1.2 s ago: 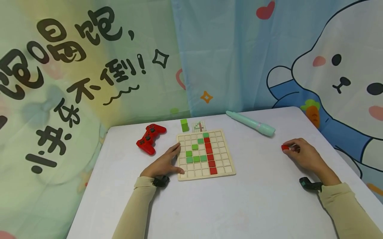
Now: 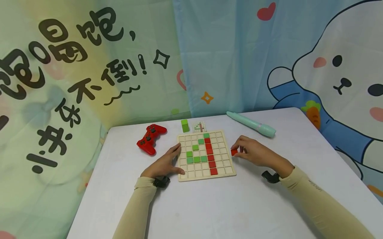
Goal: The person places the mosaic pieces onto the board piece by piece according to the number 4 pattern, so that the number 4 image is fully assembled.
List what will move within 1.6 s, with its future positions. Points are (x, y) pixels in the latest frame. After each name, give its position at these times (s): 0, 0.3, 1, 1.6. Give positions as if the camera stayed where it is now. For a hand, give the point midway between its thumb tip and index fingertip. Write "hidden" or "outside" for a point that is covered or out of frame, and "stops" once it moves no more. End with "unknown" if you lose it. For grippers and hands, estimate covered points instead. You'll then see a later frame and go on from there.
small red mosaic tile: (234, 152) (221, 155) (217, 157) (218, 156)
right hand: (237, 153) (224, 155) (220, 158) (220, 157)

